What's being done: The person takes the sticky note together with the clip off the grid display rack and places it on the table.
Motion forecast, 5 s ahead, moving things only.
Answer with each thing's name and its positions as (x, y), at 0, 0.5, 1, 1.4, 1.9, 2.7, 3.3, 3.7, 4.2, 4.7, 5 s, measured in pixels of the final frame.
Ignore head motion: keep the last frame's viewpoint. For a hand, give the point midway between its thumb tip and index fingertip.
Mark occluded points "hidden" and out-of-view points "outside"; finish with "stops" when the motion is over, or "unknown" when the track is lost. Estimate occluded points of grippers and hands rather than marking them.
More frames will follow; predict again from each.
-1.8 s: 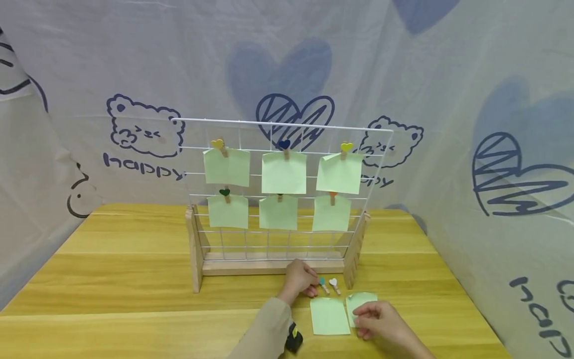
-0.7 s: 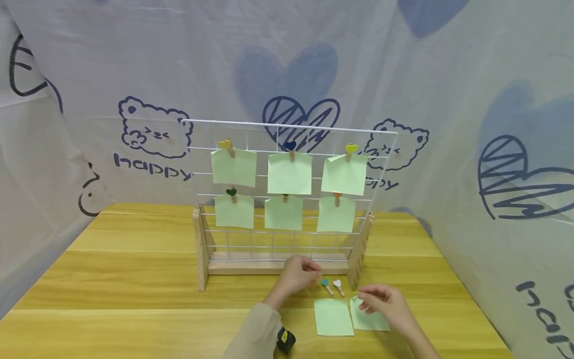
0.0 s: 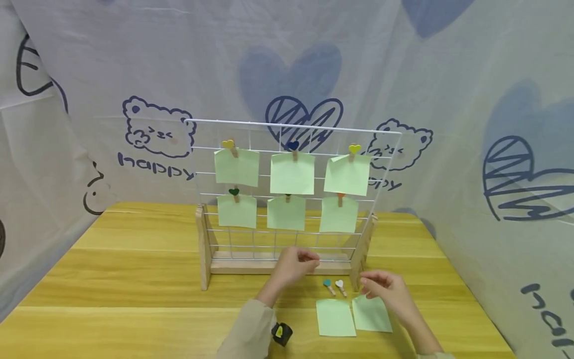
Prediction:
left hand: (315, 256) (317, 249) (321, 243) (325, 238) (330, 232) (333, 217) (336, 215) (336, 210) (338, 203) stops
right hand: (355, 273) (354, 256) (353, 247) (355, 237) (356, 227) (353, 223) (347, 223) stops

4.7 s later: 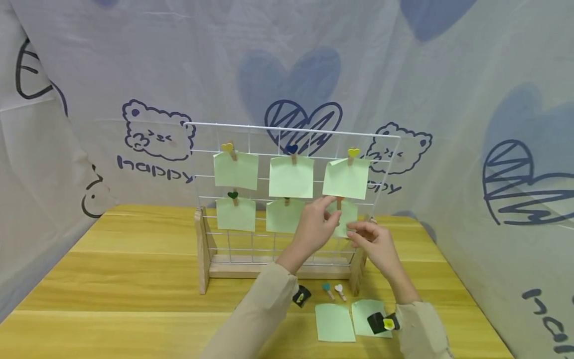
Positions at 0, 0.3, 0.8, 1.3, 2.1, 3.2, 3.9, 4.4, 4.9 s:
light green sticky note: (344, 219) (345, 218) (346, 217) (345, 216) (343, 219) (339, 219) (338, 221) (337, 230) (334, 240)
orange heart clip: (339, 202) (340, 203) (339, 204) (339, 204) (339, 205) (336, 204) (336, 204) (337, 207) (331, 212)
right hand: (342, 227) (343, 227) (342, 226) (342, 225) (342, 224) (342, 223) (341, 227) (341, 235) (341, 244)

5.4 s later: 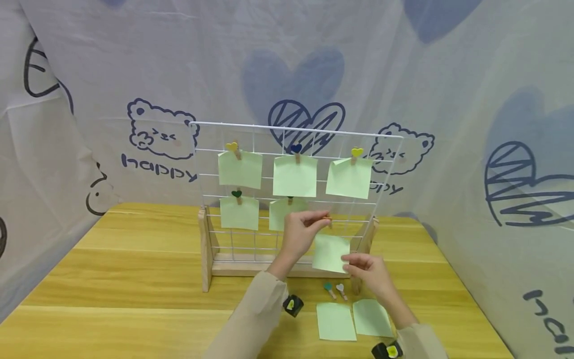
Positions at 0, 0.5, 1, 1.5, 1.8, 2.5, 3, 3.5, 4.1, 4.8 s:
light green sticky note: (331, 253) (320, 269) (311, 285) (303, 310) (302, 317) (302, 322) (304, 317) (299, 319) stops
orange heart clip: (329, 220) (327, 227) (323, 231) (320, 239) (320, 243) (320, 253) (319, 256) (318, 260) (318, 274) (318, 288)
left hand: (326, 214) (323, 220) (320, 223) (317, 231) (316, 234) (316, 243) (315, 247) (315, 251) (313, 263) (312, 275)
right hand: (338, 258) (329, 274) (320, 290) (315, 310) (313, 316) (314, 320) (316, 313) (316, 318) (319, 327) (320, 330)

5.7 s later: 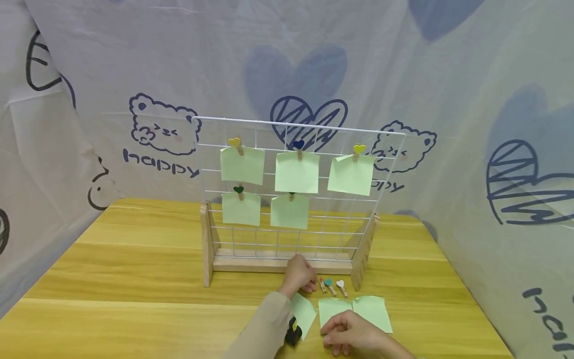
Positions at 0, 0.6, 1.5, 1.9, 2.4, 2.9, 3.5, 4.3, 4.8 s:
left hand: (311, 272) (312, 268) (307, 257) (305, 247) (301, 240) (297, 232) (294, 220) (293, 202) (290, 196)
right hand: (320, 328) (322, 319) (322, 297) (319, 288) (316, 278) (307, 268) (306, 245) (304, 225) (302, 222)

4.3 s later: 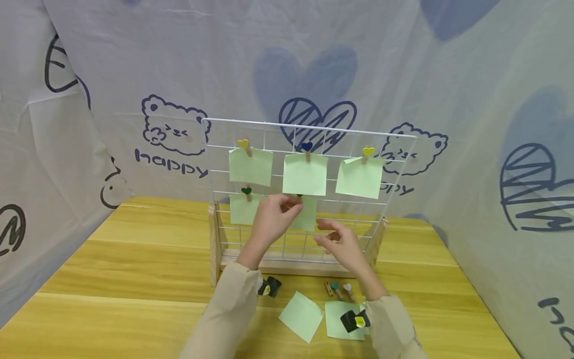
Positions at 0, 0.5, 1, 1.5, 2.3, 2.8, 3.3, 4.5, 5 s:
light green sticky note: (303, 215) (303, 215) (303, 215) (303, 215) (302, 212) (302, 213) (300, 213) (294, 237) (288, 249)
left hand: (300, 204) (297, 197) (293, 193) (296, 193) (299, 201) (298, 201) (292, 196) (291, 198) (292, 202)
right hand: (311, 226) (309, 223) (309, 224) (309, 225) (310, 223) (306, 222) (306, 225) (303, 246) (298, 258)

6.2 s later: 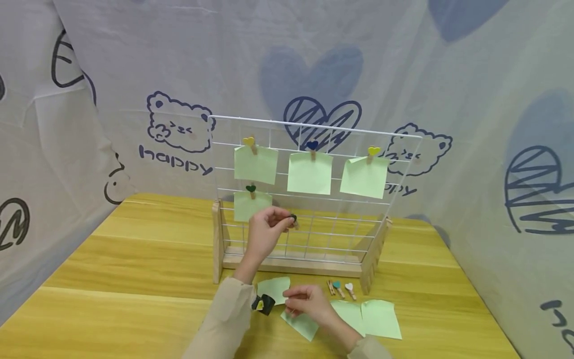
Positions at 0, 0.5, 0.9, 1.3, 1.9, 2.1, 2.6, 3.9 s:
dark green heart clip: (294, 220) (294, 225) (298, 232) (301, 236) (309, 244) (310, 248) (315, 261) (323, 282)
left hand: (290, 215) (291, 220) (295, 227) (298, 229) (305, 237) (305, 240) (309, 252) (318, 269)
right hand: (282, 293) (277, 303) (277, 305) (282, 306) (292, 312) (293, 315) (298, 324) unknown

